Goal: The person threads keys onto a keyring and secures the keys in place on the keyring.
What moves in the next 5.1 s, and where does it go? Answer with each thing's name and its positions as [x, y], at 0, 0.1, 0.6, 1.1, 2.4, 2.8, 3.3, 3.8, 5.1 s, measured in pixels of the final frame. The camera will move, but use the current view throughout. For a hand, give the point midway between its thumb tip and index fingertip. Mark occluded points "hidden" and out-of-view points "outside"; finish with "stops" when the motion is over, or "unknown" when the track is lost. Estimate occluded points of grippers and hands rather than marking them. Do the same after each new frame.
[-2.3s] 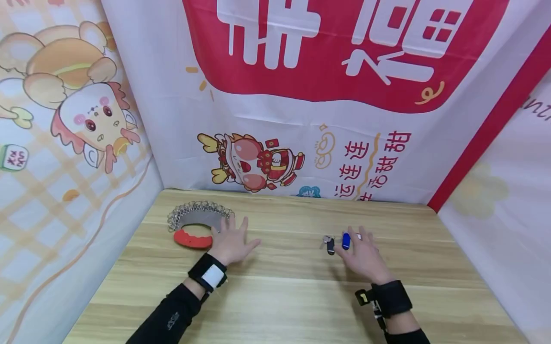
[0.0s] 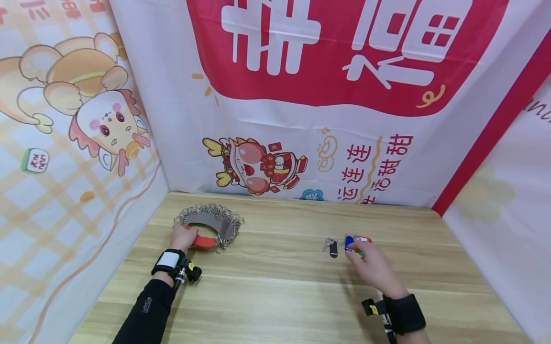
metal key organizer with red handle and rings: [209, 227] [210, 227] [214, 226] [230, 231] [278, 272] [263, 277] [259, 277] [262, 276] [263, 273]
left hand: [186, 228] [186, 228] [191, 225] [207, 223] [259, 254] [240, 259] [236, 246] [265, 233] [272, 249]
right hand: [341, 249] [340, 249] [342, 250] [342, 250] [342, 257] [341, 258] [345, 248] [331, 239] [325, 237]

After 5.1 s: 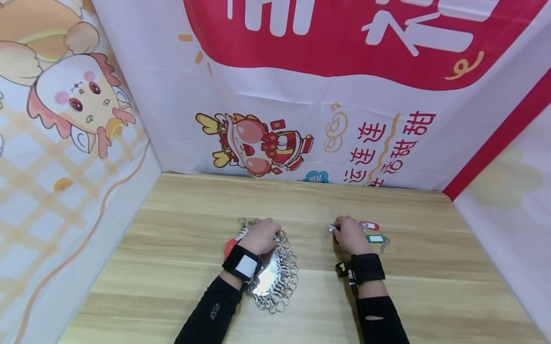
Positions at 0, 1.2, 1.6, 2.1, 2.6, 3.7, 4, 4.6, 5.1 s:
key with black tag: [333, 228] [330, 239] [330, 238] [324, 234] [321, 240] hidden hidden hidden hidden
right hand: [331, 225] [331, 228] [331, 225] [319, 223] [310, 228] [297, 237] [296, 237] [290, 241] [286, 239]

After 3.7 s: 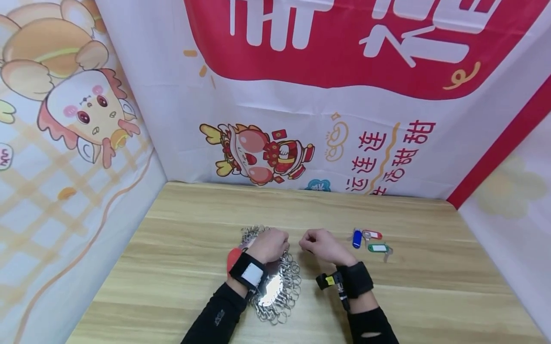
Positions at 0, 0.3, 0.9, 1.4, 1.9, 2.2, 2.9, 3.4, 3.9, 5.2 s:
right hand: [298, 245] [298, 244] [292, 248] [287, 246] [286, 245] [286, 244] [281, 248] [281, 247] [284, 244] [286, 242]

